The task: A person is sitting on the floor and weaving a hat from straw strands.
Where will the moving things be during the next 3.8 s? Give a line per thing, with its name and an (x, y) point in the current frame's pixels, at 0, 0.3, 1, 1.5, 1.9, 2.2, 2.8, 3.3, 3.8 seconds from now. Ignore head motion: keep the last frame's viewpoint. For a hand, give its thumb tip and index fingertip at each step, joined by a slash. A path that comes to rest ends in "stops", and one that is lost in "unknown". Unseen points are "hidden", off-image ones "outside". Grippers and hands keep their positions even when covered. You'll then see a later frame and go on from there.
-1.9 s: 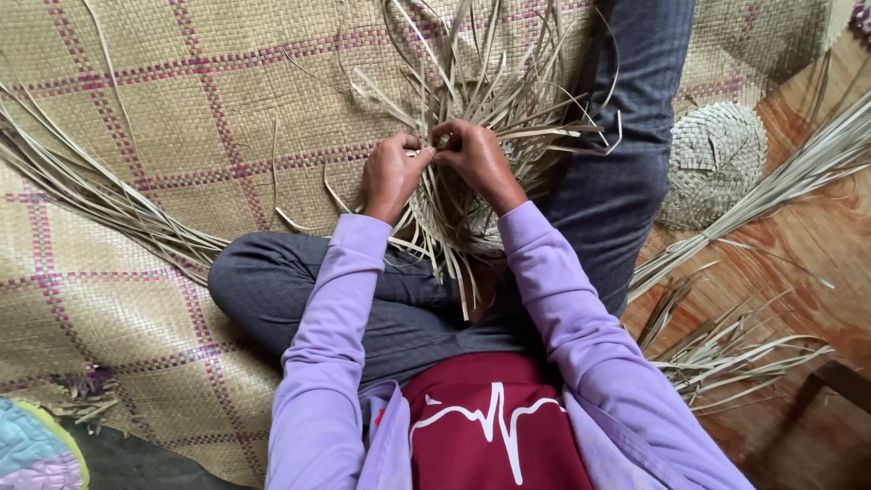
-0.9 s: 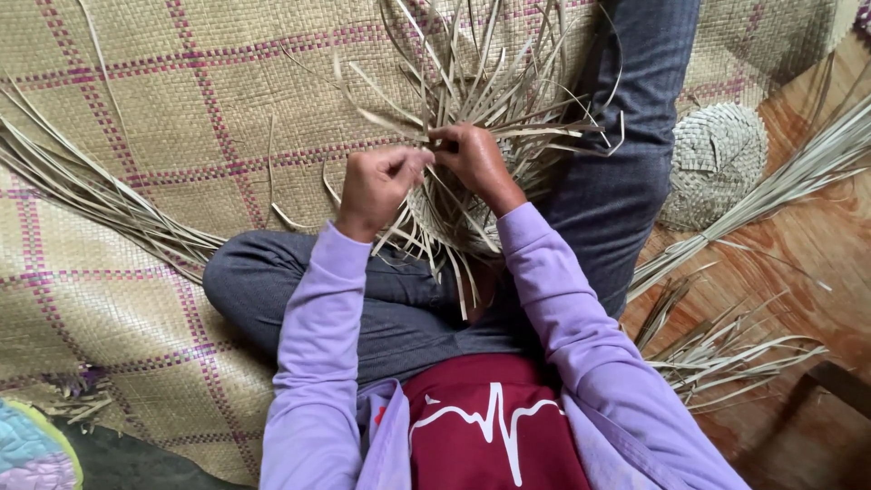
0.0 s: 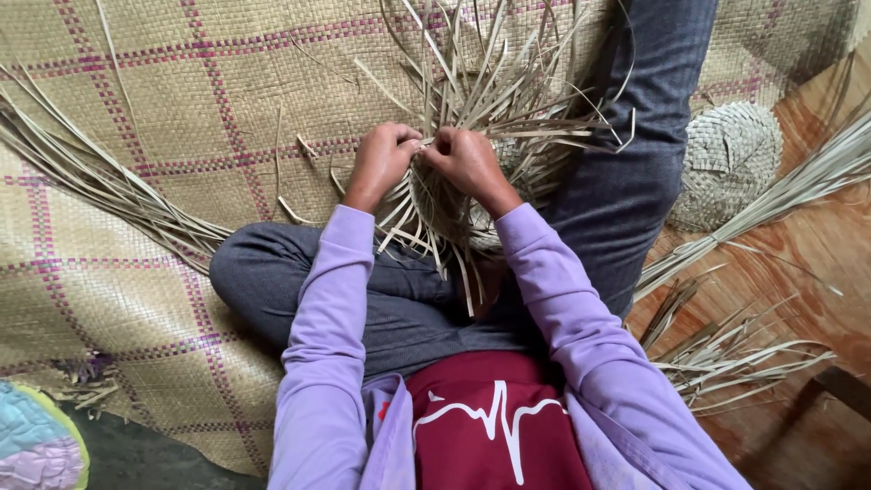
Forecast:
right hand: (424, 154)/(432, 155) (430, 138)/(437, 138) (431, 150)/(429, 132) (424, 132)/(434, 128) (424, 131)/(434, 127) (421, 131)/(432, 125) (425, 132)/(431, 124) (429, 132)/(431, 127) (436, 150)/(435, 157)

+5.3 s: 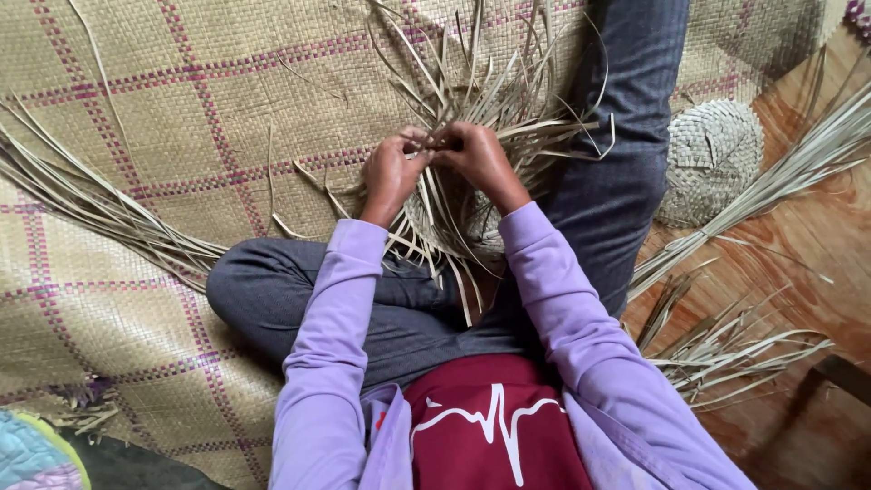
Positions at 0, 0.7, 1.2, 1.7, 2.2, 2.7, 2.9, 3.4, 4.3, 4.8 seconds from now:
left hand: (430, 154)/(426, 147) (409, 139)/(387, 153) (412, 142)/(407, 145) (408, 145)/(404, 139) (412, 145)/(405, 142) (401, 146)/(405, 143) (406, 145)/(399, 144) (400, 148)/(402, 149) (408, 146)/(411, 142) (412, 150)/(420, 148)
right hand: (430, 159)/(437, 145) (425, 152)/(426, 145) (423, 146)/(424, 138) (413, 141)/(411, 140) (413, 168)/(421, 160) (417, 154)/(416, 147) (417, 154)/(415, 145) (417, 151)/(417, 145) (427, 161)/(420, 131) (428, 168)/(425, 168)

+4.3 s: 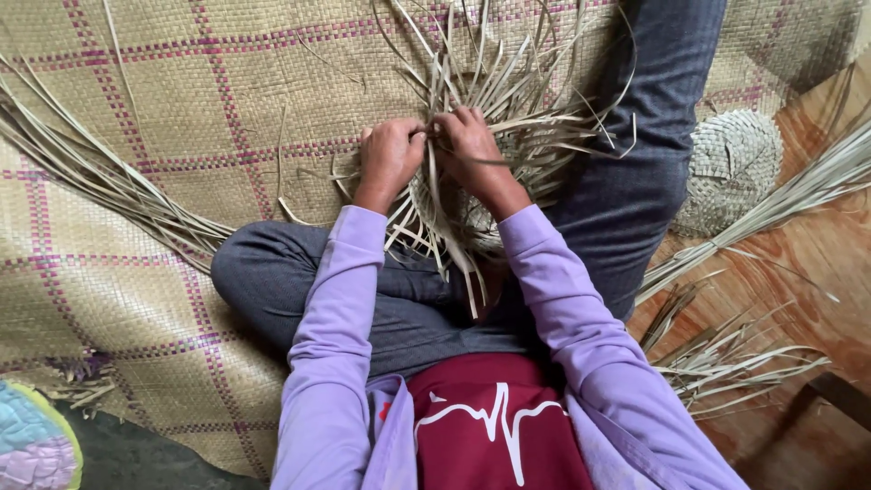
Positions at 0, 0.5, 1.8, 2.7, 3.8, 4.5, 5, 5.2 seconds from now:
partly woven straw hat: (476, 165) (477, 169) (479, 173) (465, 156) (468, 154) (468, 156) (464, 152) (471, 155)
left hand: (420, 136)/(424, 133) (425, 140)/(432, 139) (442, 144)/(441, 143) (409, 133)/(407, 138) (388, 151)/(403, 164) (425, 163)/(422, 177) (410, 154)/(414, 166) (415, 157)/(414, 163)
right hand: (439, 153)/(435, 122) (440, 160)/(438, 160) (448, 131)/(456, 125) (440, 123)/(437, 117) (434, 205)/(448, 205) (410, 149)/(404, 155) (426, 175)/(430, 162) (423, 177)/(433, 162)

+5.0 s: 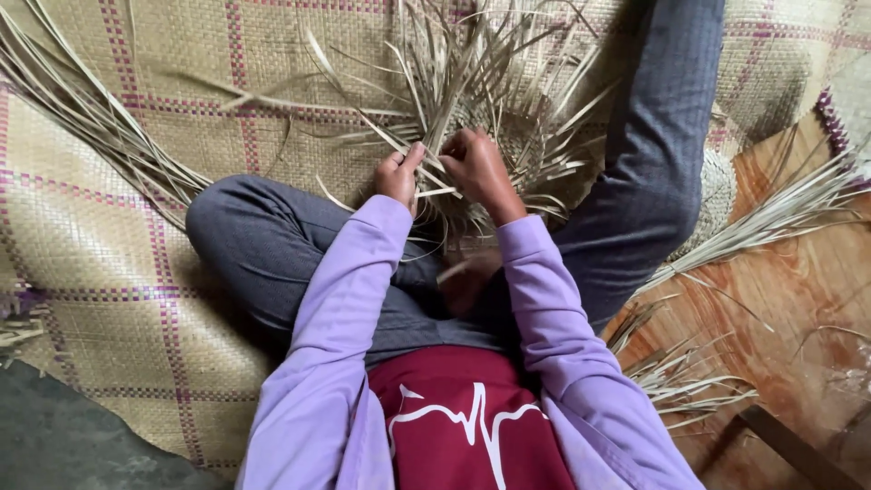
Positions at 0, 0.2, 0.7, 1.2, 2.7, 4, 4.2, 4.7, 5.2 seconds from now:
partly woven straw hat: (479, 147) (484, 152) (470, 135) (477, 145) (487, 165) (486, 155) stops
left hand: (423, 139)/(424, 152) (427, 143)/(422, 150) (425, 123)/(415, 126) (431, 134)/(422, 141) (433, 154)/(425, 161) (447, 158)/(439, 160) (448, 159)/(440, 155) stops
right hand: (440, 162)/(445, 151) (435, 165)/(448, 151) (439, 147)/(451, 135) (439, 156)/(445, 144) (476, 152)/(484, 154) (484, 139)/(487, 130) (492, 129)/(500, 119) (479, 133)/(497, 117) (459, 139)/(455, 126)

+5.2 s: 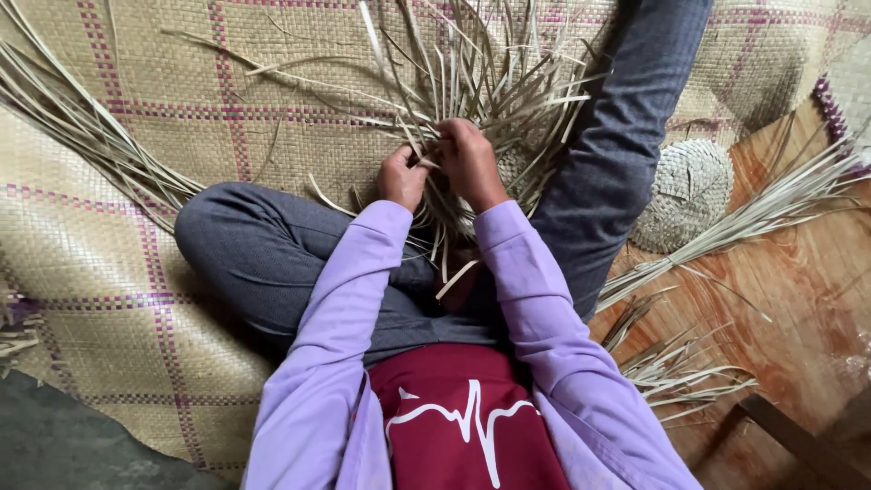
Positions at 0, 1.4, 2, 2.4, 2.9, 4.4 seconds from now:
partly woven straw hat: (470, 152) (472, 158) (475, 159) (467, 160) (464, 165) (498, 171)
left hand: (432, 160)/(424, 150) (440, 157)/(427, 148) (446, 164)/(439, 163) (440, 158)/(434, 159) (423, 170)/(417, 166) (483, 197)/(474, 190)
right hand: (439, 141)/(434, 128) (449, 155)/(450, 145) (452, 154)/(450, 135) (455, 152)/(474, 141) (426, 215)/(472, 132) (641, 182)/(687, 176)

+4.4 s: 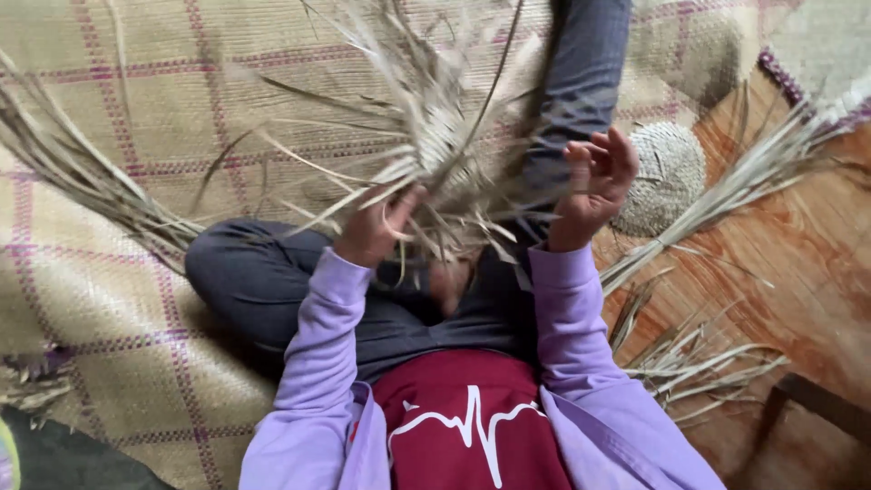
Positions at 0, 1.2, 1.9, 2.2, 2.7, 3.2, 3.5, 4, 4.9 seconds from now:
partly woven straw hat: (442, 161) (498, 217) (492, 216) (489, 217) (484, 221) (497, 220) (494, 222) (497, 225) (436, 202)
left hand: (431, 185)/(426, 182) (498, 242)/(480, 231) (480, 236)/(463, 235) (456, 216)/(458, 206) (456, 197)/(457, 191) (478, 209)/(478, 191) (489, 221)/(493, 196) (521, 285)/(531, 280) (362, 176)/(373, 186)
right hand: (579, 149)/(617, 133) (501, 230)/(507, 223) (497, 232)/(500, 231) (494, 243)/(497, 244) (496, 244)/(514, 217) (492, 208)/(503, 191) (490, 250)/(503, 206) (524, 268)/(511, 255) (466, 244)/(467, 237)

